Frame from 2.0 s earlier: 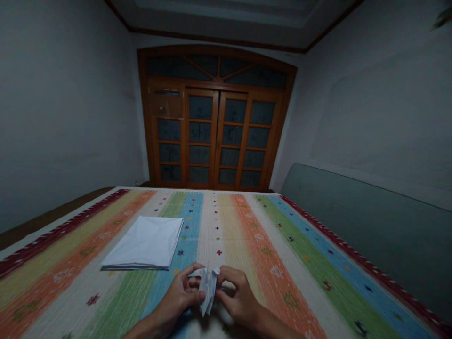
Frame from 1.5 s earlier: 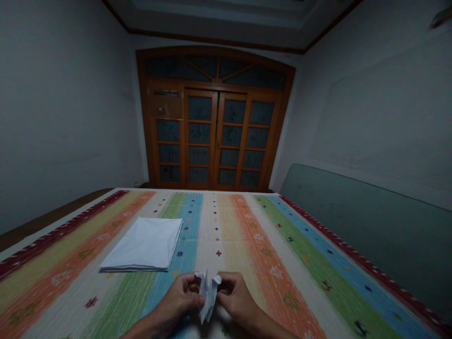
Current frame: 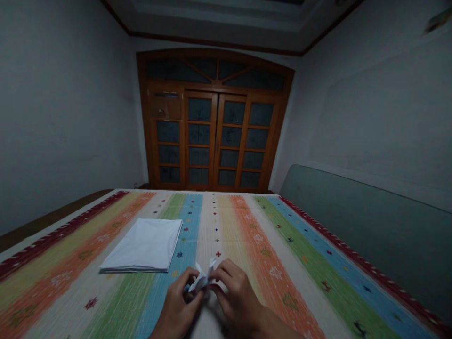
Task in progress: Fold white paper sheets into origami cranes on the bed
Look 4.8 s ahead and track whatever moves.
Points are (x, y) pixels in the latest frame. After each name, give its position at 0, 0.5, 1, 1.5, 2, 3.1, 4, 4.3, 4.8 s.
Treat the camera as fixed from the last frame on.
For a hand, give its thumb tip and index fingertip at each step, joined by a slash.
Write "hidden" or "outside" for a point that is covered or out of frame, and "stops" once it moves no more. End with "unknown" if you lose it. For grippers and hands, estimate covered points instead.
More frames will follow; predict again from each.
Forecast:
white origami crane: (203, 280) (201, 282) (204, 279) (207, 280) (205, 275) (204, 273) (206, 274) (206, 274) (238, 241)
left hand: (210, 287)/(203, 285) (204, 290)/(200, 289) (207, 294)/(204, 288) (204, 299)/(206, 286) (205, 286)/(199, 275) (206, 284)/(197, 273) (203, 284)/(194, 270) (202, 287)/(194, 271) (208, 284)/(201, 283)
right hand: (214, 286)/(206, 282) (207, 294)/(206, 301) (213, 297)/(204, 293) (221, 299)/(212, 302) (216, 291)/(211, 294) (217, 285)/(215, 292) (209, 287)/(216, 269) (208, 289)/(215, 270) (239, 247)/(244, 247)

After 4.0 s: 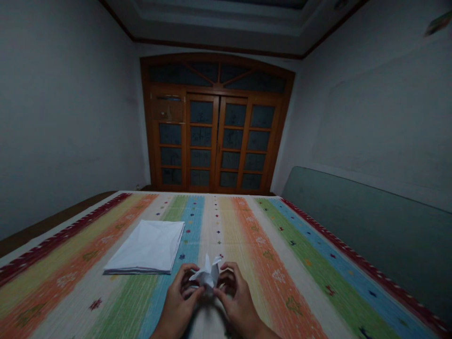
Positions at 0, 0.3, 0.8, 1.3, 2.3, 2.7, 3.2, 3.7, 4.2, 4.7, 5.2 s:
white origami crane: (208, 276) (209, 276) (241, 243) (256, 240) (257, 243) stops
white paper sheet: (148, 246) (148, 246) (148, 246) (148, 246) (148, 246) (148, 246) (148, 246) (148, 246) (149, 243) (174, 241) (213, 267)
left hand: (206, 286)/(197, 272) (205, 289)/(197, 273) (211, 286)/(204, 285) (210, 293)/(206, 294) (207, 296)/(206, 296) (207, 294)/(206, 295) (204, 290)/(208, 289) (176, 257)/(171, 242) (166, 258)/(168, 253) (182, 263)/(190, 259) (190, 303)/(206, 296)
right hand: (212, 289)/(218, 272) (211, 292)/(218, 272) (242, 249)/(247, 250) (257, 244)/(262, 255) (257, 247)/(259, 259) (234, 268)/(234, 272) (223, 299)/(217, 285) (224, 298)/(216, 283) (225, 298)/(216, 284) (229, 294)/(217, 276) (243, 273)/(232, 266)

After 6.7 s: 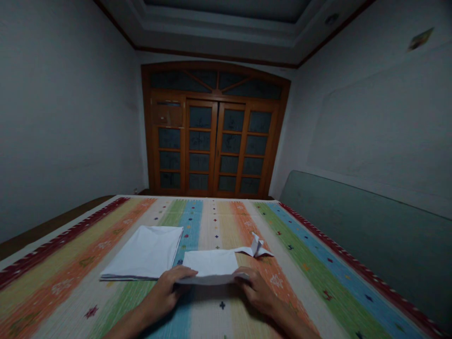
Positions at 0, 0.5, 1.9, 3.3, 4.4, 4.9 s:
white paper sheet: (210, 266) (211, 273) (210, 279) (209, 285) (211, 289) (210, 290)
left hand: (187, 286)/(195, 277) (191, 280)/(189, 249) (196, 295)/(200, 295) (188, 302)/(202, 300) (196, 301)/(209, 288) (198, 305)/(210, 279)
right hand: (236, 280)/(231, 286) (233, 275)/(231, 256) (228, 306)/(221, 287) (223, 315)/(211, 298) (226, 325)/(208, 305) (223, 326)/(205, 313)

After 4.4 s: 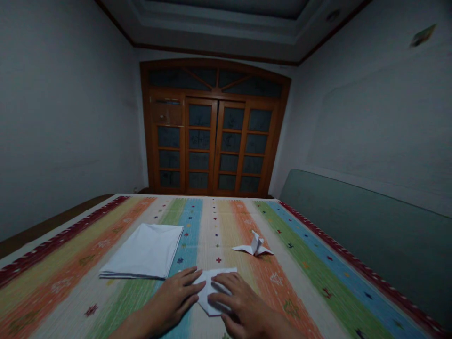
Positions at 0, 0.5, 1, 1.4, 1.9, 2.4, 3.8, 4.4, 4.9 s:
white paper sheet: (210, 287) (210, 288) (209, 286) (210, 286) (213, 284) (210, 285) (214, 282) (208, 296) (202, 307)
left hand: (196, 299)/(209, 286) (198, 303)/(210, 277) (194, 289)/(204, 284) (199, 307)/(214, 298) (201, 309)/(215, 282) (181, 292)/(205, 276) unknown
right hand: (226, 322)/(208, 303) (223, 324)/(205, 310) (225, 320)/(209, 313) (226, 320)/(210, 313) (227, 326)/(205, 314) (225, 324)/(205, 314) (231, 273)/(233, 256) (229, 288)/(222, 282) (223, 312)/(207, 295)

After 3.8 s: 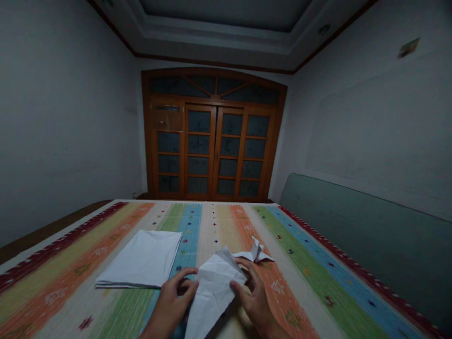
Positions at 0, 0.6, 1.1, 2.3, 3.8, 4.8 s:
white paper sheet: (213, 290) (208, 306) (201, 317) (207, 314) (210, 311) (206, 317)
right hand: (231, 280)/(233, 263) (229, 296)/(222, 291) (223, 322)/(206, 304) (221, 335)/(210, 297) (224, 310)/(215, 288) (227, 333)/(206, 296)

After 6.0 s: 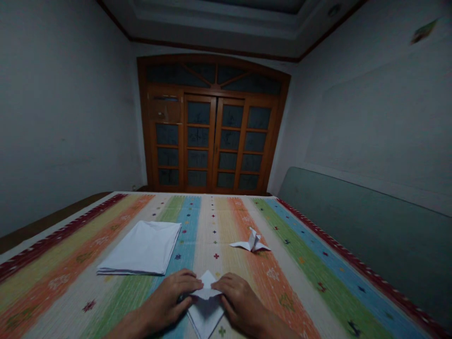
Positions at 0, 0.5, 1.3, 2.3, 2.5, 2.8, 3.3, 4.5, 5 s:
white paper sheet: (206, 301) (206, 297) (204, 297) (204, 300) (205, 300) (208, 301) (208, 304) (210, 297) (211, 287)
left hand: (194, 299)/(206, 289) (193, 281)/(198, 260) (188, 293)/(200, 265) (193, 294)/(201, 273) (195, 293)/(202, 277) (197, 294)/(204, 278) (197, 298)/(205, 278) (198, 287)/(200, 277) (193, 290)/(193, 297)
right hand: (222, 300)/(208, 290) (221, 286)/(215, 264) (223, 297)/(212, 270) (220, 303)/(210, 271) (221, 301)/(212, 266) (217, 304)/(212, 264) (215, 306)/(208, 270) (221, 290)/(217, 292) (221, 285)/(217, 282)

